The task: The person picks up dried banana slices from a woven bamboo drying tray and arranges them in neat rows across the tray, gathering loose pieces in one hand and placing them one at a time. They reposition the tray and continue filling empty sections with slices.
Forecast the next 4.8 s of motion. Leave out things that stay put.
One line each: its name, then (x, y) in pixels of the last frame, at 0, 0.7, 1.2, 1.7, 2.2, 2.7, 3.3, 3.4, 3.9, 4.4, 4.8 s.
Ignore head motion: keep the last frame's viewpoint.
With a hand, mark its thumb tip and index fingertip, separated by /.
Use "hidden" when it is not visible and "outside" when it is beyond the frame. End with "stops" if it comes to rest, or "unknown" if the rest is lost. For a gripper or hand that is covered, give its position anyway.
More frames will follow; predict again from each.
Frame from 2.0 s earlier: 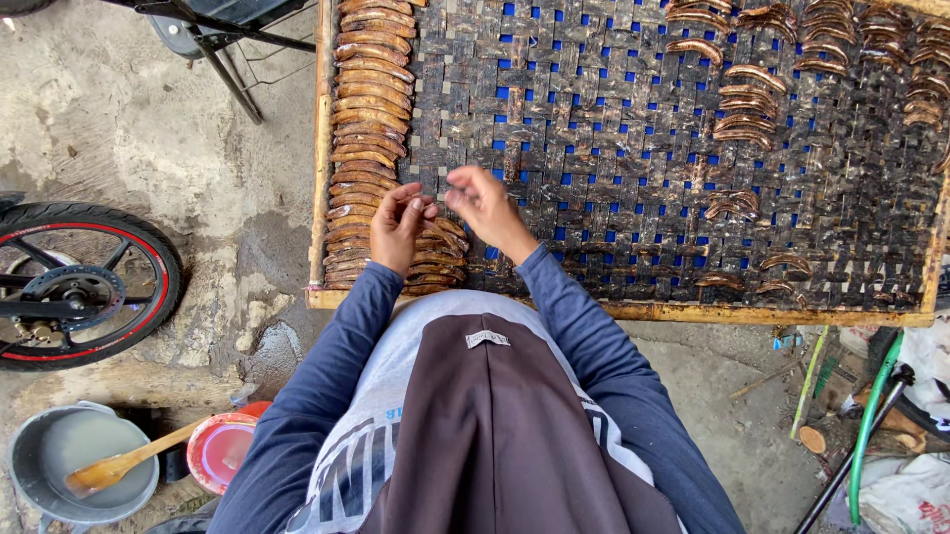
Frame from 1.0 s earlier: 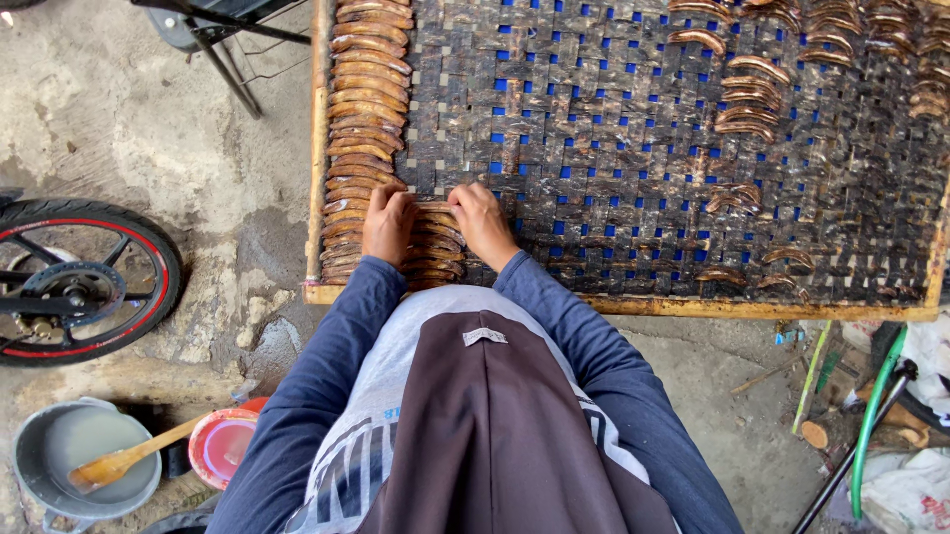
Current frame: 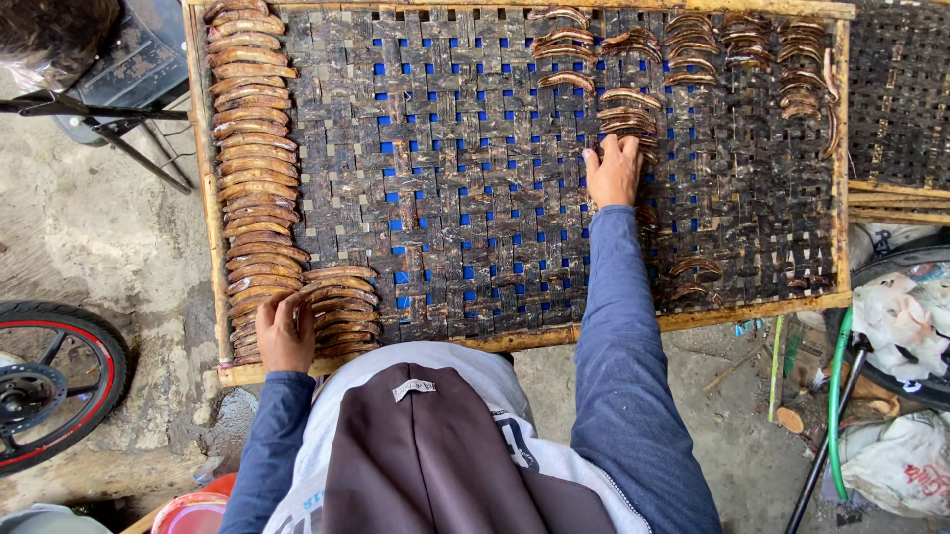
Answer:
dried banana slice: (628, 139) (640, 140) (322, 249) (340, 257) stops
small bunch of dried banana slices: (628, 119) (628, 119) (628, 119) (628, 119) (628, 119) (628, 113) (625, 119) (626, 118) (658, 120) (487, 145) (325, 232)
left hand: (305, 306)/(299, 295) (285, 313)/(280, 306) (269, 300)/(263, 291) (305, 274)/(301, 256) (290, 284)/(281, 273) (296, 318)/(288, 305) (304, 338)/(297, 329) (304, 335)/(297, 325) (299, 301)/(292, 290) (274, 286)/(268, 276) (276, 273)/(268, 260)
right hand: (588, 150)/(605, 145) (638, 147)/(639, 146) (340, 249)/(341, 240) (351, 261)/(345, 254) (519, 137)/(523, 124) (587, 117)/(605, 110) (612, 114)/(607, 96) (611, 113)/(615, 96) (663, 115)/(661, 110) (493, 147)/(501, 140) (326, 230)/(326, 220)

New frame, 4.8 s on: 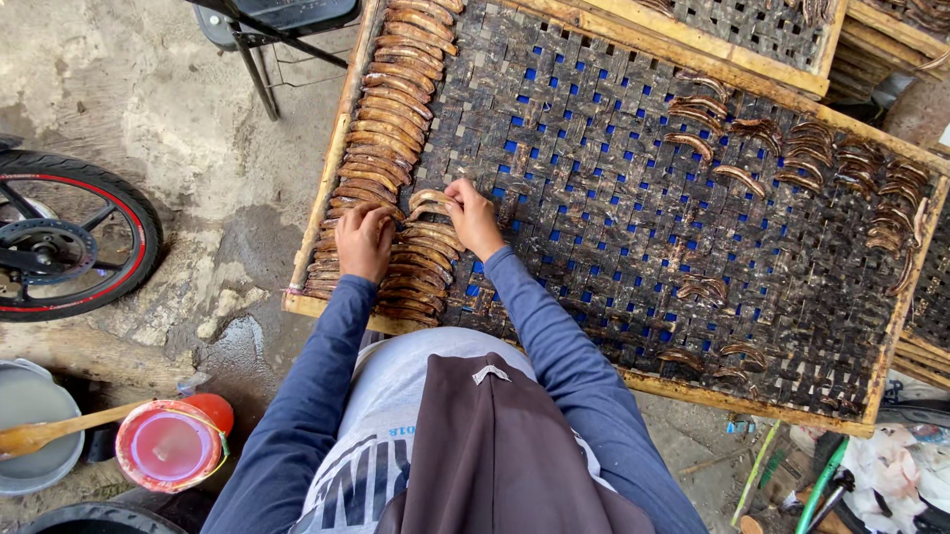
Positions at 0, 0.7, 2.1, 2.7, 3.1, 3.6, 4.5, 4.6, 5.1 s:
dried banana slice: (689, 142) (689, 142) (695, 133) (489, 165) (428, 193) (439, 197) stops
dried banana slice: (741, 175) (741, 175) (741, 175) (741, 175) (741, 175) (741, 175) (688, 169) (610, 157) (428, 184)
left hand: (389, 224)/(388, 210) (417, 208)/(415, 196) (411, 207)/(414, 196) (381, 195)/(380, 182) (410, 195)/(412, 180) (410, 192)/(409, 183) (401, 199)/(402, 185) (395, 194)/(397, 181) (411, 188)/(406, 179)
right hand: (445, 201)/(449, 193) (460, 205)/(455, 200) (678, 122)/(694, 126) (502, 162)/(507, 163) (452, 194)/(444, 187) (595, 164)/(592, 154) (691, 150)/(696, 156) (614, 147)/(617, 150) (458, 185)/(460, 179)

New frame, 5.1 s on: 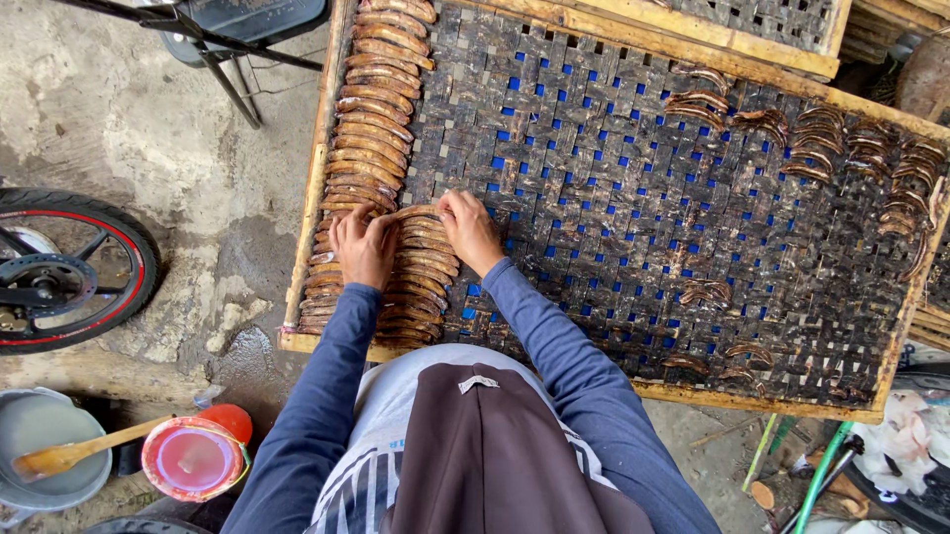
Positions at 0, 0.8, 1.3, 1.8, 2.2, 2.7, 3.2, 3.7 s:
small bunch of dried banana slices: (698, 107) (703, 105) (701, 100) (709, 114) (682, 137) (498, 211) (436, 188) (436, 195)
left hand: (394, 226)/(389, 218) (394, 221)/(392, 215) (391, 226)/(389, 218) (387, 236)/(385, 227) (400, 235)/(397, 227) (492, 234)/(497, 208) (422, 197)/(427, 178) (410, 193)/(416, 186)
right hand: (444, 216)/(445, 210) (654, 101)/(669, 82) (689, 99)/(703, 93) (692, 133)/(708, 117) (685, 134)/(696, 125) (520, 217)/(516, 208) (443, 192)/(450, 184) (444, 200)/(448, 192)

